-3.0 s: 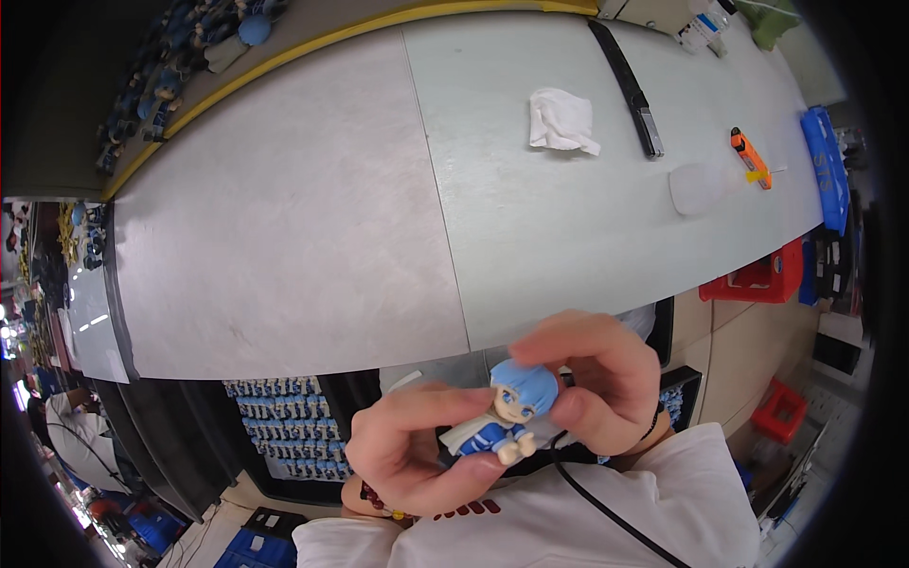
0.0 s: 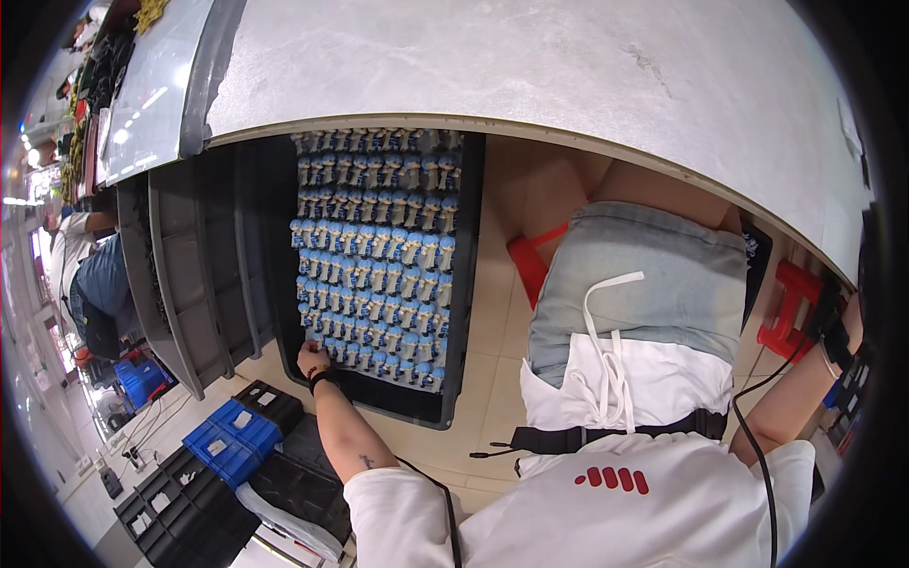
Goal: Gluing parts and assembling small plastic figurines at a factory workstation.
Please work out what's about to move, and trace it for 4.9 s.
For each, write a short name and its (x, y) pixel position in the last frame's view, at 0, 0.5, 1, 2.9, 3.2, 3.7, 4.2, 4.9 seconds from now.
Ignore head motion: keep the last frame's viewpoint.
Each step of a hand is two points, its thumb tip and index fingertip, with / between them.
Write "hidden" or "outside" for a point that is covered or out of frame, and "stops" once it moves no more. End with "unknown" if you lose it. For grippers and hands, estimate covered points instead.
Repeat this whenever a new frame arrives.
blue-haired plastic figurine: hidden hidden hidden (844, 306) (823, 320) (825, 329) (825, 279) (828, 273)
left hand: (323, 348)/(315, 344) (325, 349)/(316, 345) (267, 326)/(269, 323) (848, 361)/(833, 257) (814, 394)/(824, 299) (821, 392)/(817, 246) (831, 348)/(815, 230) (840, 351)/(813, 232)

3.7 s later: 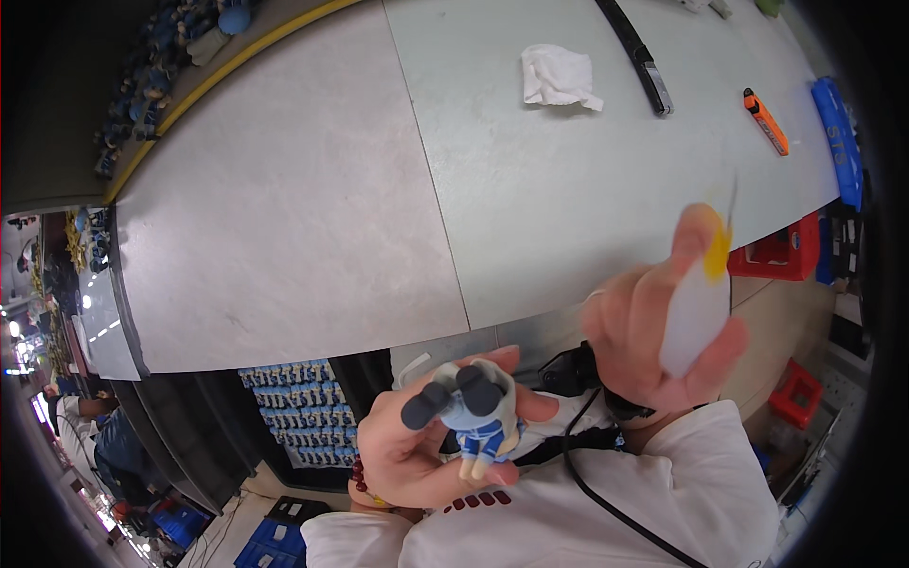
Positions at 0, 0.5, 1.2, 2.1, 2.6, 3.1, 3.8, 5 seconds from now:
blue-haired plastic figurine: (476, 419) (432, 379) (433, 373) (439, 377) (405, 359) (370, 366) (388, 346) (397, 437)
translucent glue bottle with yellow nozzle: (697, 310) (685, 416) (658, 414) (650, 395) (683, 394) (741, 329) (741, 328) (723, 343)
left hand: (500, 479)/(461, 326) (452, 449)/(437, 319) (457, 456)/(442, 319) (456, 466)/(438, 335) (429, 416)/(444, 328) (408, 421)/(430, 339) (383, 417)/(433, 338) (450, 476)/(432, 377)
right hand: (781, 321)/(679, 241) (744, 478)/(675, 423) (711, 474)/(619, 408) (704, 447)/(594, 392) (764, 431)/(686, 396) (813, 332)/(754, 323) (812, 336)/(755, 320) (804, 350)/(738, 345)

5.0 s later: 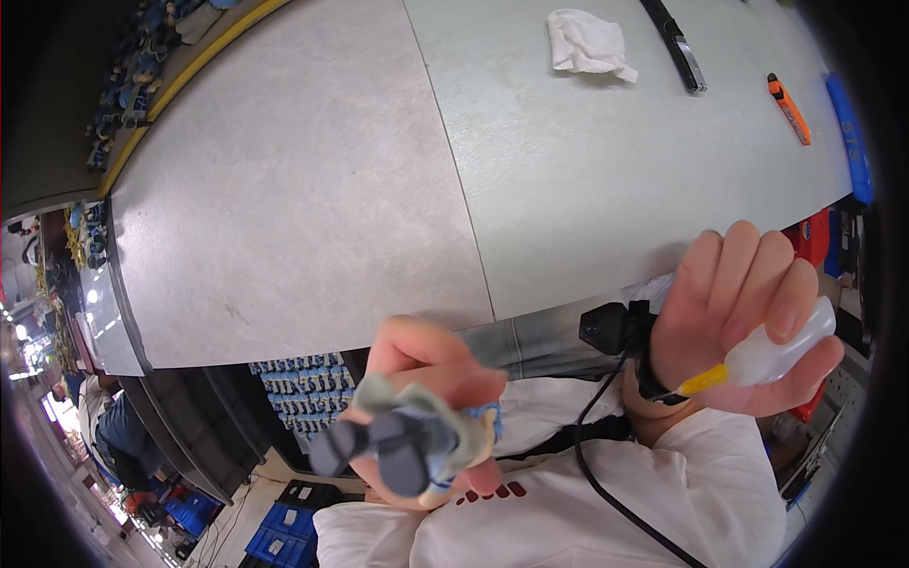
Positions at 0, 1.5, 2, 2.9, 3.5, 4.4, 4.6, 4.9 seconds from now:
blue-haired plastic figurine: (416, 443) (480, 380) (491, 390) (559, 414) (554, 411) (551, 382) (552, 400) (555, 414)
translucent glue bottle with yellow nozzle: (771, 348) (709, 437) (751, 128) (758, 124) stops
left hand: (474, 484)/(455, 376) (522, 463)/(444, 327) (474, 505)/(488, 364) (537, 513)/(517, 364) (532, 500)/(517, 383) (545, 467)/(520, 369) (547, 483)/(521, 379) (552, 501)/(528, 389)
right hand: (834, 355)/(775, 345) (684, 534)/(648, 437) (757, 139)/(782, 103) (543, 450)/(613, 458) (537, 460)/(603, 458) (542, 414)/(597, 419) (544, 433)/(618, 439) (548, 436)/(621, 458)

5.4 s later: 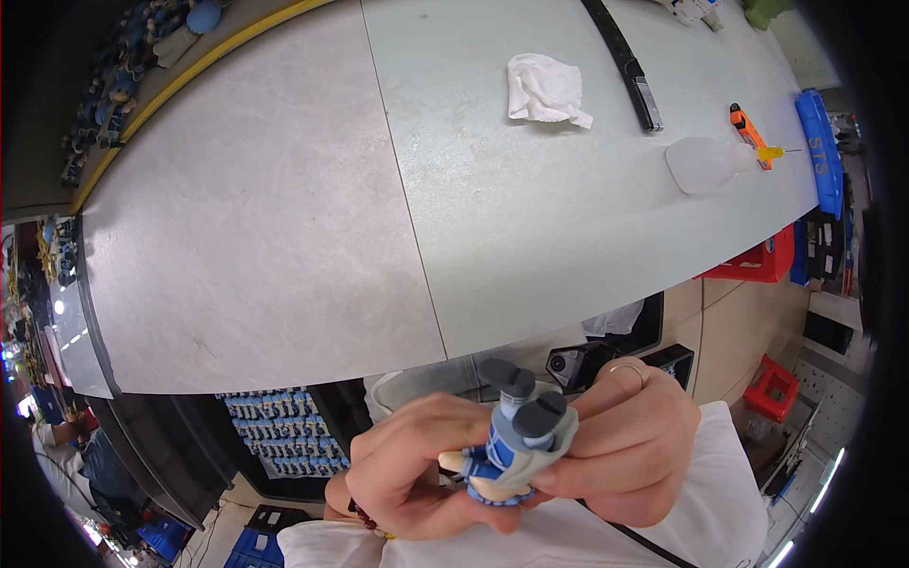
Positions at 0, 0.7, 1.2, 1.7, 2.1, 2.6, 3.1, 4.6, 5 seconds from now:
blue-haired plastic figurine: (513, 444) (520, 455) (516, 458) (525, 457) (525, 444) (507, 438) (488, 453) (505, 493) (504, 514)
translucent glue bottle with yellow nozzle: (707, 163) (707, 163) (707, 163) (707, 163) (707, 163) (707, 163) (707, 163) (712, 164) (756, 210)
left hand: (520, 517)/(494, 426) (526, 542)/(502, 432) (522, 534)/(491, 433) (520, 550)/(495, 437) (531, 521)/(497, 419) (518, 496)/(487, 404) (505, 481)/(487, 415) (472, 482)/(447, 442) (471, 499)/(466, 460)
right hand: (526, 469)/(579, 491) (529, 481)/(588, 465) (523, 489)/(552, 480) (517, 489)/(566, 492) (518, 481)/(544, 465) (521, 471)/(581, 450) (530, 474)/(590, 439) (694, 162)/(695, 152) (738, 192)/(730, 158)

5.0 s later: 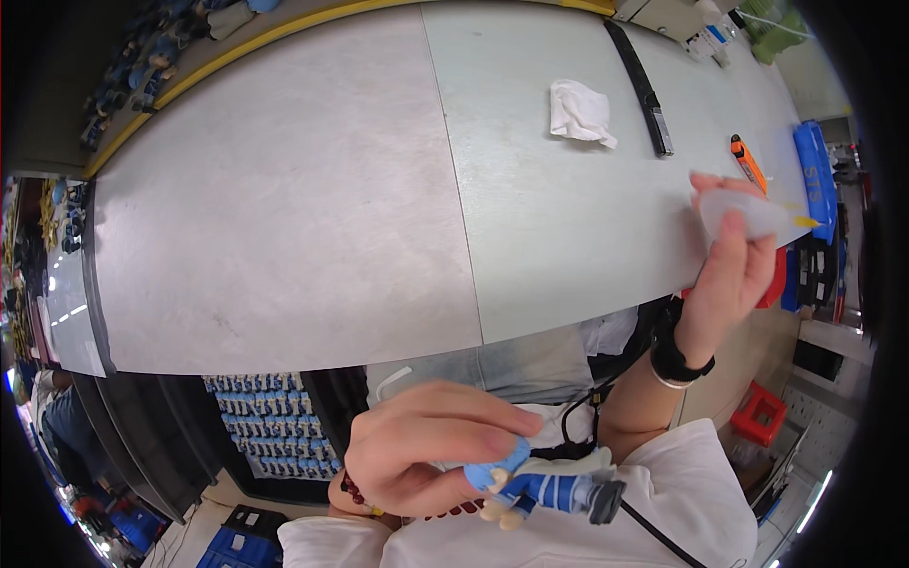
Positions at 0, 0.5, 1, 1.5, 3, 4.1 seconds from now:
blue-haired plastic figurine: (537, 486) (556, 498) (554, 494) (555, 494) (549, 497) (564, 494)
translucent glue bottle with yellow nozzle: (747, 217) (748, 335) (707, 394) (705, 405) (764, 341) (748, 356)
left hand: (503, 475)/(503, 432) (524, 482)/(536, 446) (517, 479)/(533, 434) (519, 490)/(534, 432) (517, 480)/(525, 443) (528, 492)/(529, 454)
right hand: (732, 207)/(726, 179) (803, 359)/(745, 319) (763, 432)/(669, 403) (751, 450)/(661, 408) (801, 365)/(770, 315) (807, 384)/(742, 348)

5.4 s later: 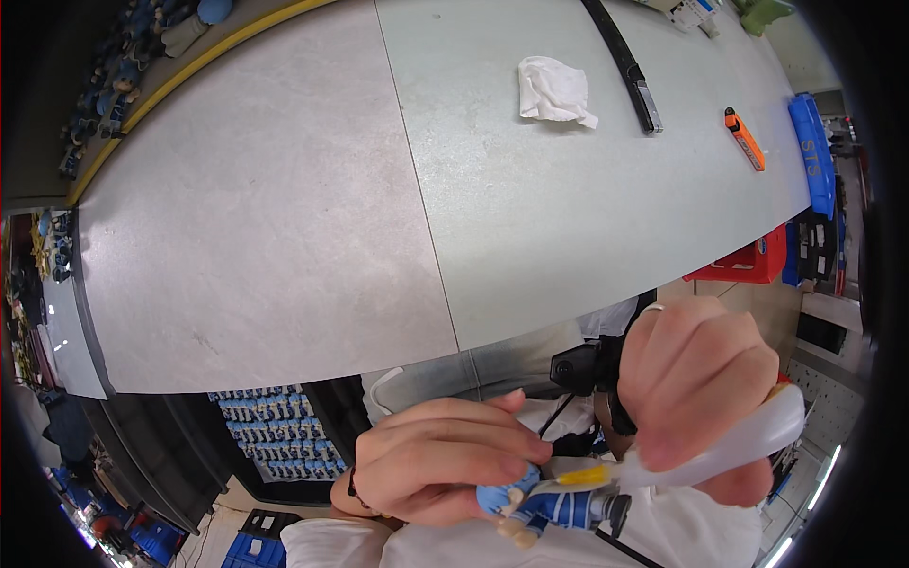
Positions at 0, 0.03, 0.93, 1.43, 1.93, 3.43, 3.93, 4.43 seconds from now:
blue-haired plastic figurine: (548, 506) (547, 505) (539, 500) (521, 471) (531, 506) (536, 515) (526, 520) (516, 534)
translucent glue bottle with yellow nozzle: (710, 447) (716, 442) (723, 153) (731, 149) stops
crumpled white tissue: (555, 92) (555, 92) (555, 92) (555, 92) (546, 275) (566, 130) stops
long black utility knife: (625, 62) (625, 62) (625, 62) (625, 62) (625, 62) (625, 62) (602, 121) (602, 134)
left hand: (521, 500)/(520, 454) (520, 499)/(520, 456) (490, 523)/(486, 466) (488, 463)/(483, 435) (506, 488)/(478, 453) (488, 492)/(470, 492) (486, 480)/(466, 483) (460, 522)/(436, 491)
right hand: (733, 522)/(651, 455) (732, 524)/(652, 459) (711, 152)/(734, 112) (571, 242)/(588, 150) (553, 298)/(581, 270) (609, 177)/(631, 105) (629, 162)/(636, 119) (638, 167)/(645, 139)

